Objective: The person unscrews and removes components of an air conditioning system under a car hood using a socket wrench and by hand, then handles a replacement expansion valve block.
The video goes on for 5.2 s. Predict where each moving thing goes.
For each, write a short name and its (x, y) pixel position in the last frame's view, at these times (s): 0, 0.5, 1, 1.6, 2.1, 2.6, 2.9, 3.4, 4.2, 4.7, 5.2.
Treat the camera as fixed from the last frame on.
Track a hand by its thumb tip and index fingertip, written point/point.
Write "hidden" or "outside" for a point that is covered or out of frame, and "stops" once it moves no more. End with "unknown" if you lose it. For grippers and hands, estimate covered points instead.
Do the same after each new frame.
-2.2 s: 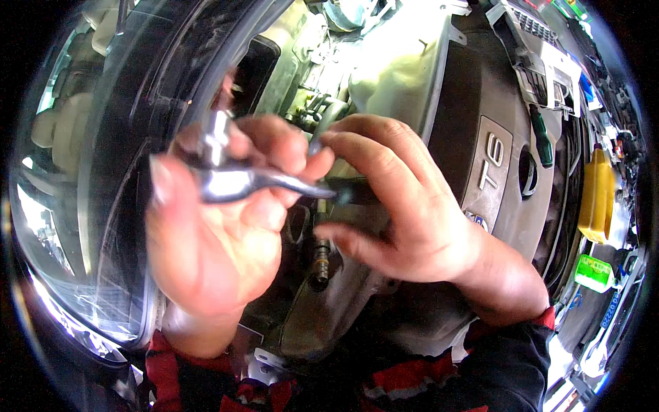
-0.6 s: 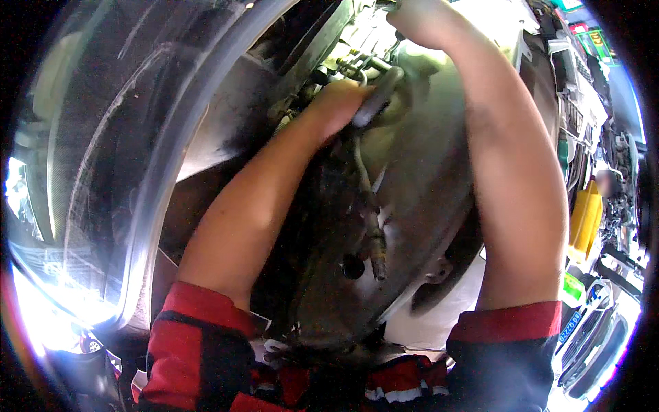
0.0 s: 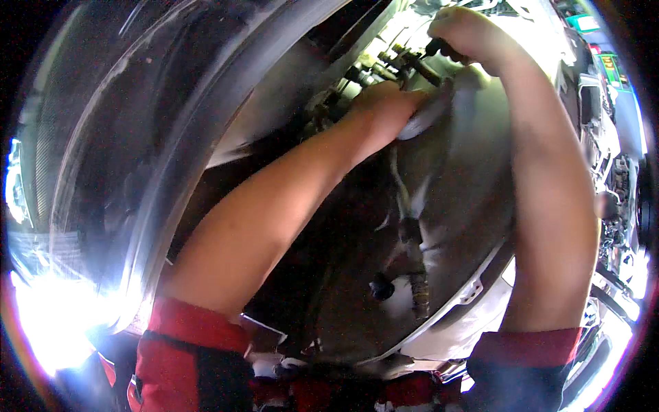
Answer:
left hand: (428, 103)/(404, 109) (382, 84)/(392, 95) (384, 100)/(385, 107) (392, 100)/(391, 108) (396, 100)/(395, 107) (393, 105)/(393, 108) (396, 97)/(396, 108) (395, 103)/(389, 108) stops
right hand: (434, 31)/(435, 40) (431, 23)/(428, 34) (439, 24)/(441, 36) (431, 27)/(437, 41) (421, 23)/(430, 37) (426, 22)/(432, 35) (425, 24)/(435, 41) (425, 25)/(432, 41) (423, 24)/(432, 38) (423, 25)/(429, 34) (417, 20)/(426, 31)

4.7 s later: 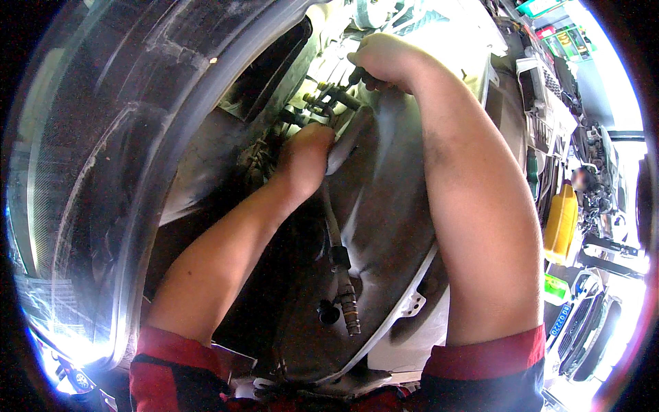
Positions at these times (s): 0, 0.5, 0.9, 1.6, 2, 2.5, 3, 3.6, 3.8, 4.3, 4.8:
ratchet wrench with dark handle: (353, 79) (350, 79) (353, 77) (357, 71) (355, 72) (351, 70) (356, 72) (355, 68) (358, 69) (361, 67) (350, 75)
left hand: (326, 137)/(326, 146) (324, 137)/(325, 146) (326, 142)/(327, 148) (318, 125)/(317, 124) (317, 132)/(312, 131) (322, 124)/(321, 133) (335, 133)/(330, 132) (373, 137)/(353, 134) (374, 162)/(357, 146) (373, 169)/(353, 145) (378, 169)/(354, 145)
right hand: (346, 59)/(355, 66) (340, 55)/(353, 62) (357, 54)/(350, 63) (354, 46)/(353, 57) (355, 44)/(349, 53) (355, 42)/(347, 52) (361, 49)/(356, 61) (358, 49)/(358, 63) (368, 51)/(369, 65) (363, 47)/(363, 59) (348, 45)/(354, 61)

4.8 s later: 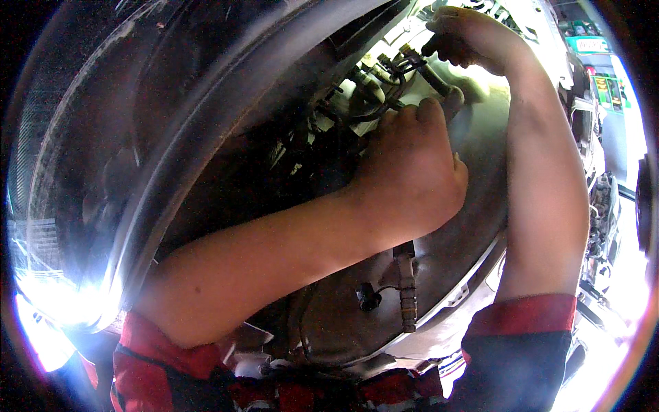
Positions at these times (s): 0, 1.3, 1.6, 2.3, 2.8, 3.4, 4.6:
right hand: (434, 22)/(435, 38) (429, 20)/(427, 40) (431, 22)/(433, 37) (443, 17)/(433, 37) (442, 19)/(442, 45) (439, 19)/(436, 36) (446, 46)/(437, 40)

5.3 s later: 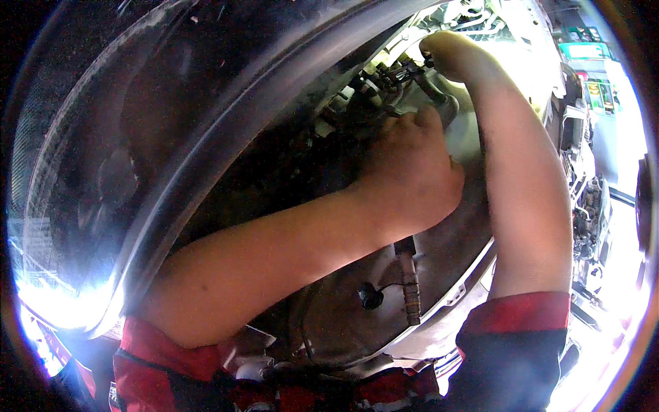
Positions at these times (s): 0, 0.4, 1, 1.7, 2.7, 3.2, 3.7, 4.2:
right hand: (443, 58)/(432, 57) (436, 64)/(430, 56) (430, 63)/(434, 57) (425, 56)/(440, 54) (446, 56)/(444, 54) (438, 62)/(429, 60) (442, 67)/(439, 54) (442, 60)/(437, 54)

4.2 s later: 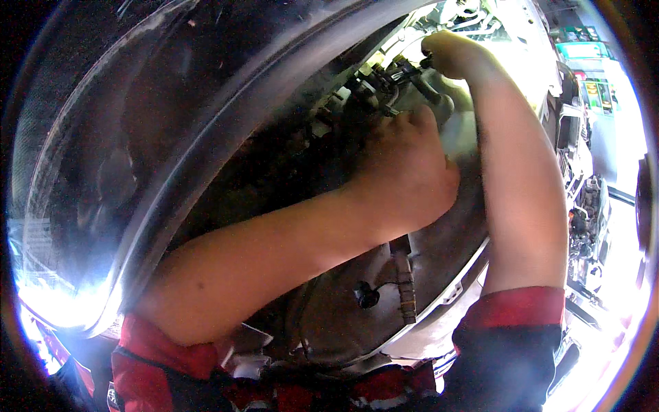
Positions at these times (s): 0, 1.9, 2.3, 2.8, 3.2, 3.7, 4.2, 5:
right hand: (432, 60)/(427, 54) (428, 54)/(435, 53) (436, 61)/(430, 57) (431, 68)/(426, 58) (437, 60)/(427, 57) (436, 61)/(432, 58) (434, 67)/(425, 54) (424, 72)/(430, 62)

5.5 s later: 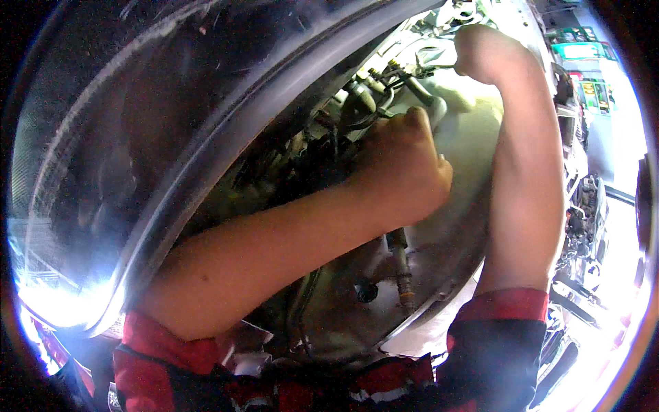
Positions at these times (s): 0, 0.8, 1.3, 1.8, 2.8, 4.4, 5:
ratchet wrench with dark handle: (451, 67) (448, 149) (450, 155) (403, 269) (274, 340) stops
small chrome socket bit: hidden hidden (418, 150) (420, 136) (423, 110) hidden hidden
left hand: (436, 156)/(415, 118) (424, 115)/(431, 136) (424, 113)/(423, 139) (416, 138)/(411, 137) (427, 119)/(410, 129) (450, 166)/(436, 157) (450, 172)/(438, 160)
right hand: (467, 70)/(474, 65) (462, 182)/(472, 176) (444, 169)/(468, 165) (398, 282)/(426, 266) (399, 250)/(405, 231) (402, 64)/(399, 73) (425, 101)/(421, 109)

